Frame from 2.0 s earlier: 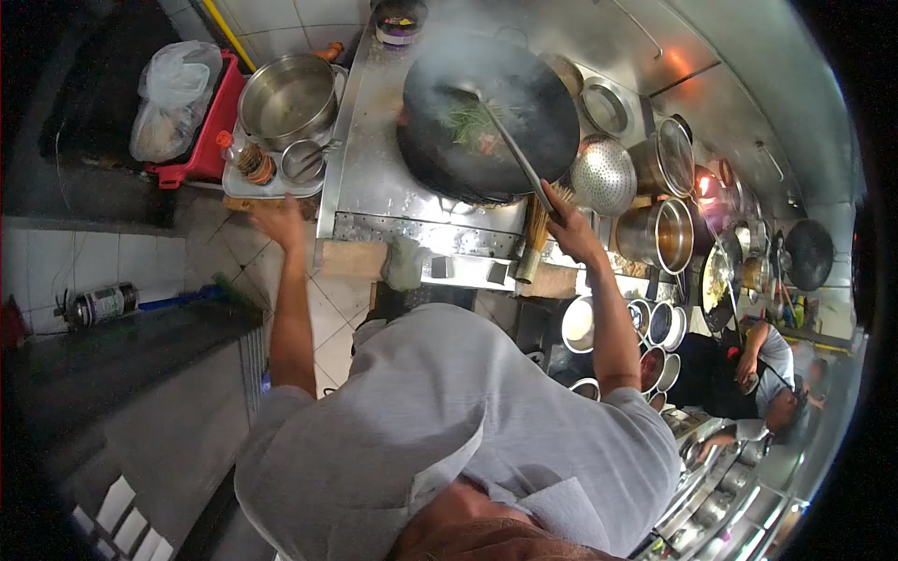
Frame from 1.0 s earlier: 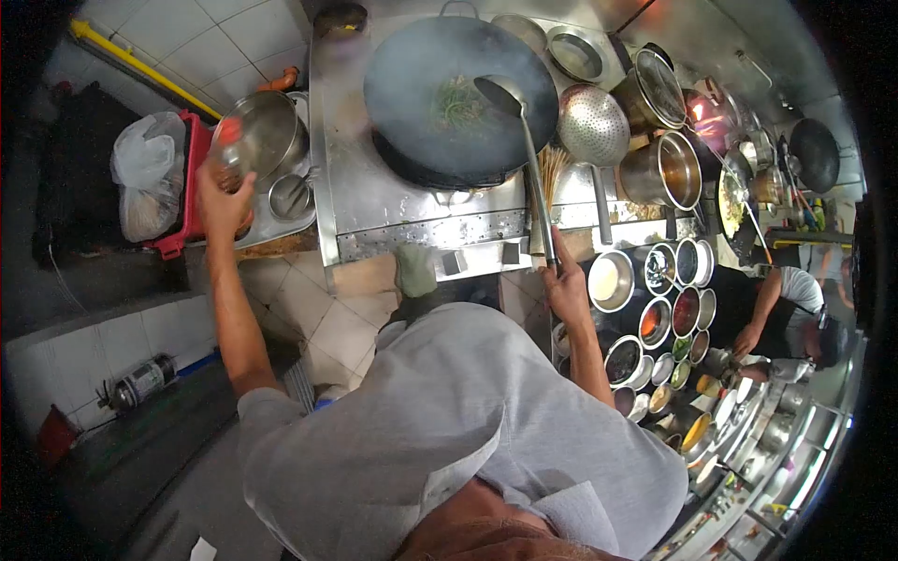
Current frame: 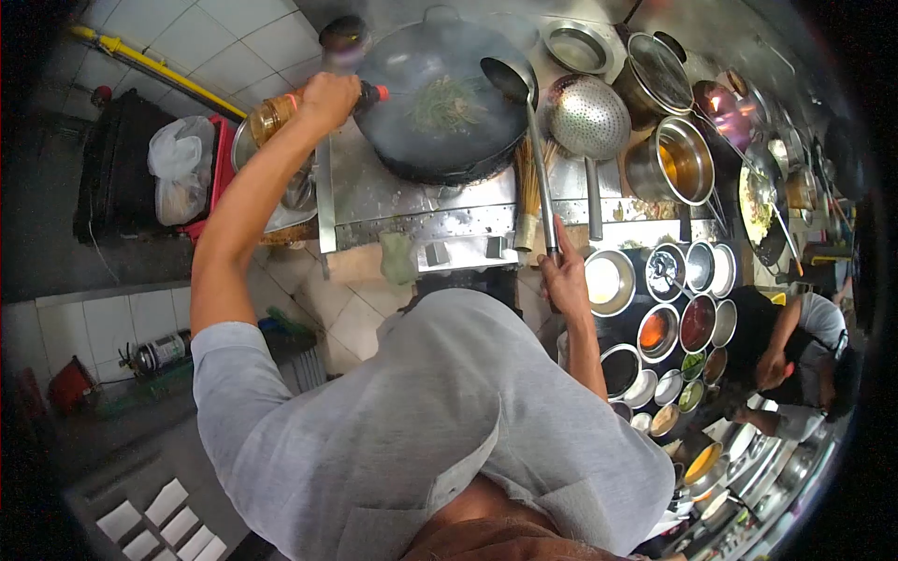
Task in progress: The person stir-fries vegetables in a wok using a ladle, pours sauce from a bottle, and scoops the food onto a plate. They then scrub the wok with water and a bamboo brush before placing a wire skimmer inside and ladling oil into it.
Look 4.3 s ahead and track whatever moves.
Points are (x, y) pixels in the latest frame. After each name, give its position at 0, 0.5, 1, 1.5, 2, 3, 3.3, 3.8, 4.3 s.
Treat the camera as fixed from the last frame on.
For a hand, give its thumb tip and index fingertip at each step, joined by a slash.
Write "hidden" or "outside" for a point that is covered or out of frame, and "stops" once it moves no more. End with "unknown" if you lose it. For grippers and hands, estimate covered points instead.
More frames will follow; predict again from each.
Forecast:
black wok: (445, 101) (445, 101) (445, 101) (445, 101) (445, 101) (444, 98) (448, 103) (456, 136) (453, 132)
long-handled steel ladle: (536, 144) (530, 144) (515, 140) (485, 140) (479, 130) (506, 138) (499, 177) (485, 158) (478, 141)
sauce bottle with red cap: (312, 108) (307, 111) (326, 132) (221, 205) (251, 200) stops
green cloth: (398, 257) (398, 257) (398, 257) (398, 257) (398, 257) (424, 185) (446, 181) (442, 232) (443, 246)
stir-fried green vegetables: (443, 105) (443, 105) (443, 105) (443, 105) (443, 105) (441, 123) (439, 138) (441, 67) (429, 59)
left hand: (337, 102)/(343, 89) (331, 106)/(336, 92) (337, 145)/(324, 121) (237, 196)/(214, 210) (274, 209)/(249, 221) (408, 168)/(425, 175) (440, 166)/(449, 165) (437, 212)/(446, 206) (440, 216)/(448, 211)
right hand: (544, 261)/(558, 219) (539, 261)/(554, 217) (520, 258)/(536, 218) (493, 237)/(510, 201) (488, 203)/(503, 168) (530, 230)/(533, 188) (562, 284)/(552, 232) (557, 261)/(543, 206) (550, 243)/(531, 190)

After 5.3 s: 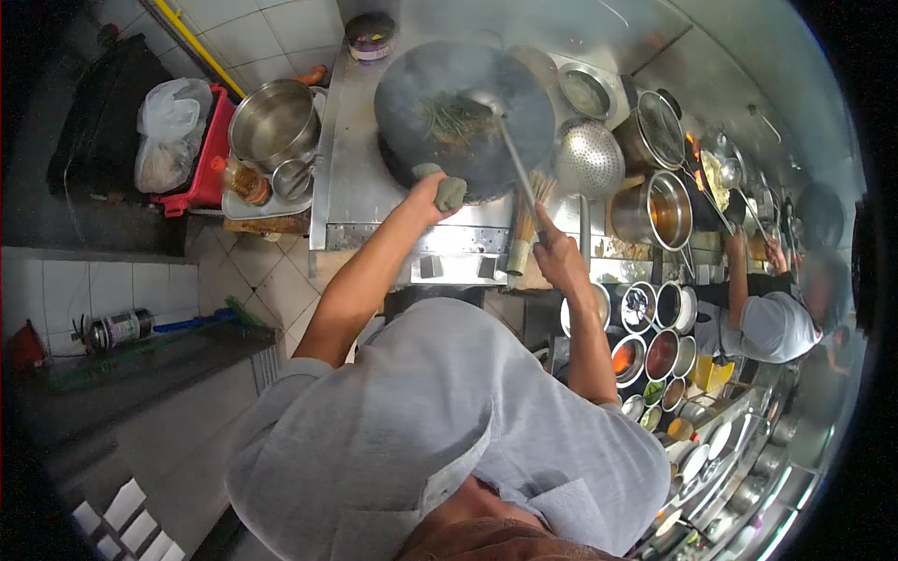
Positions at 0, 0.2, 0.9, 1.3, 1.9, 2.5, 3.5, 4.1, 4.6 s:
long-handled steel ladle: (515, 158) (509, 196) (510, 196) (540, 159) (503, 146) (517, 199) (541, 165) (521, 197) (504, 179)
green cloth: (443, 188) (447, 197) (452, 204) (445, 205) (443, 188) (455, 203) (440, 190) (446, 197) (447, 220)
stir-fried green vegetables: (455, 118) (450, 116) (470, 134) (455, 108) (446, 117) hidden (450, 101) (456, 146) (464, 86)
left hand: (444, 174)/(452, 180) (447, 179)/(453, 184) (451, 187)/(462, 195) (442, 196)/(452, 199) (445, 173)/(450, 176) (450, 188)/(459, 193) (441, 177)/(447, 183) (445, 181)/(450, 182) (445, 206)/(452, 208)
right hand: (545, 248)/(546, 205) (566, 286)/(559, 239) (574, 292)/(562, 241) (565, 257)/(569, 212) (515, 208)/(520, 171) (578, 293)/(570, 248) (569, 266)/(572, 220) (569, 294)/(566, 247) (559, 286)/(555, 235)

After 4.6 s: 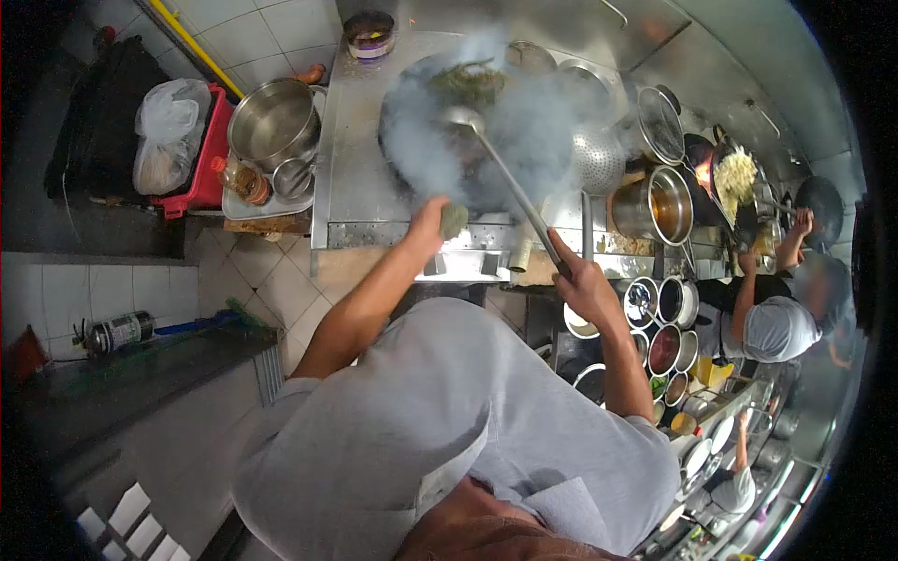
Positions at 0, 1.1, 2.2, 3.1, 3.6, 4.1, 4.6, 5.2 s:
black wok: (474, 133) (468, 115) (473, 149) (465, 113) (465, 130) (473, 150) (489, 250) (524, 422)
long-handled steel ladle: (508, 175) (520, 151) (517, 175) (536, 137) (523, 196) (568, 193) (483, 306) (487, 526)
green cloth: (450, 217) (444, 186) (454, 247) (442, 184) (453, 196) (428, 228) (406, 303) (430, 420)
stir-fried green vegetables: (466, 83) (446, 123) hidden (454, 117) (445, 125) (474, 125) (500, 191) (568, 415)
left hand: (448, 203)/(455, 205) (446, 169)/(456, 178) (454, 220)/(464, 225) (444, 169)/(450, 174) (448, 177)/(456, 183) (431, 212)/(436, 218) (416, 294)/(413, 292) (442, 417)/(442, 418)
right hand: (564, 282)/(559, 231) (522, 221)/(532, 190) (565, 278)/(563, 231) (544, 214)/(550, 178) (584, 287)/(576, 242) (553, 307)/(578, 262) (479, 377)/(485, 344) (430, 557)/(453, 542)

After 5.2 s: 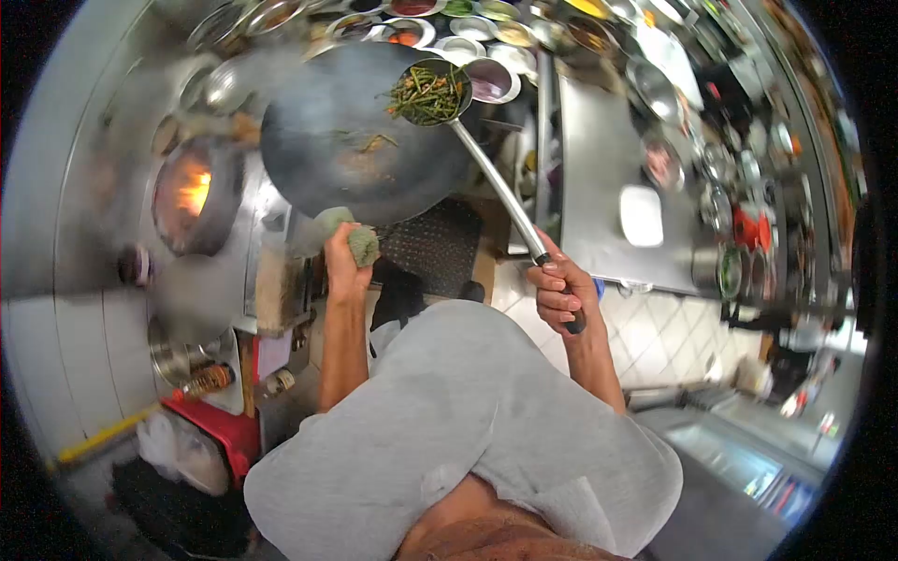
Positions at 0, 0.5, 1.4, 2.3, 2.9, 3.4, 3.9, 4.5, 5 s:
black wok: (365, 133) (485, 147) (501, 108) (608, 129) (638, 139) (658, 123) (599, 121) (237, 163) (184, 178)
long-handled steel ladle: (490, 171) (680, 291) (653, 274) (605, 180) (630, 234) (649, 284) (650, 239) (497, 146) (307, 110)
green cloth: (354, 237) (427, 237) (414, 176) (524, 181) (560, 185) (594, 167) (507, 163) (227, 249) (197, 226)
stir-fried green vegetables: (425, 93) (650, 189) (639, 218) stops
left hand: (348, 223)/(357, 223) (429, 224)/(428, 221) (423, 166)/(421, 165) (535, 179)/(531, 164) (569, 183)/(566, 166) (603, 165)/(595, 148) (514, 156)/(508, 153) (213, 230)/(224, 230) (184, 222)/(190, 216)
right hand: (551, 266)/(533, 228) (664, 368)/(669, 332) (605, 352)/(632, 326) (582, 284)/(606, 255) (609, 335)/(630, 308) (628, 373)/(648, 351) (621, 339)/(644, 318) (541, 255)/(544, 223) (318, 139)/(316, 113)

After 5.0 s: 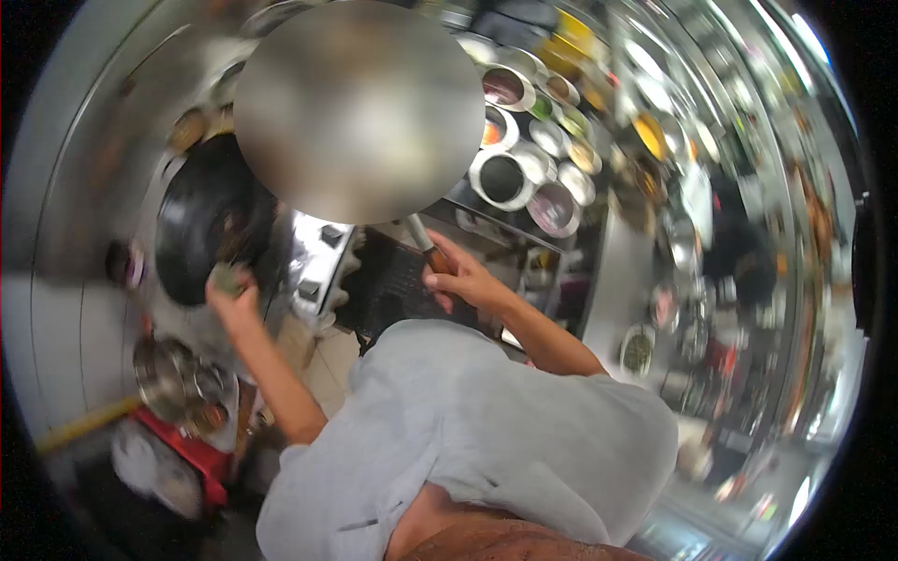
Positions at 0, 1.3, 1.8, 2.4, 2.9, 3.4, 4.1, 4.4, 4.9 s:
black wok: (217, 217) (201, 212) stops
long-handled steel ladle: (418, 231) (250, 66) (226, 69) (245, 183) (244, 131) (227, 43) (248, 76) (243, 74) (209, 100)
green cloth: (227, 280) (240, 242) (242, 242) (239, 243) (243, 243) (239, 251) (283, 334) stops
left hand: (212, 272)/(219, 267) (231, 238)/(237, 237) (231, 237)/(236, 236) (231, 237)/(235, 236) (232, 237)/(236, 236) (223, 250)/(238, 243) (295, 326)/(281, 348) (293, 325)/(281, 354) (247, 323)/(237, 335)
right hand: (430, 277)/(424, 235) (268, 73)/(269, 73) (260, 47)/(254, 50) (333, 198)/(317, 182) (322, 176)/(311, 160) (270, 71)/(265, 56) (255, 75)/(258, 74) (254, 60)/(260, 57) (252, 65)/(228, 94)

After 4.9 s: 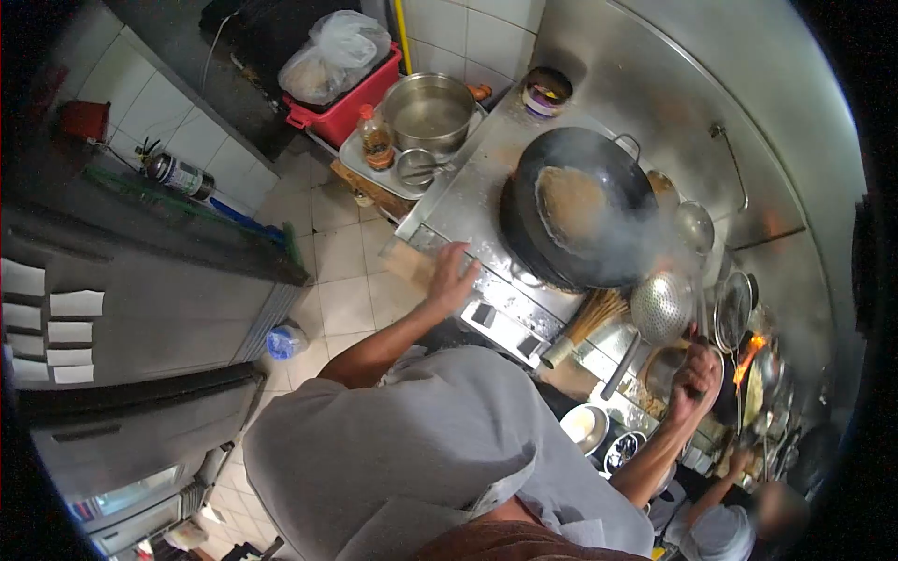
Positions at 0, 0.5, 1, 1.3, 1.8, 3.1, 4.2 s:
long-handled steel ladle: (697, 302) (572, 265) (561, 255) (562, 250) (562, 255) (616, 296) (604, 332)
bamboo wok brush: (585, 324) (585, 324) (588, 321) (632, 299) (606, 226) (704, 281) (573, 223)
left hand: (476, 266)/(466, 247) (553, 292)/(561, 306) (531, 273)/(539, 282) (529, 274)/(538, 281) (532, 274)/(544, 282) (523, 331)/(551, 304) (577, 286)/(567, 284)
right hand: (709, 353)/(695, 326) (576, 310)/(556, 297) (549, 349)/(579, 345) (598, 339)/(626, 327) (606, 250)/(617, 241) (678, 316)/(687, 313) (587, 235)/(594, 233)

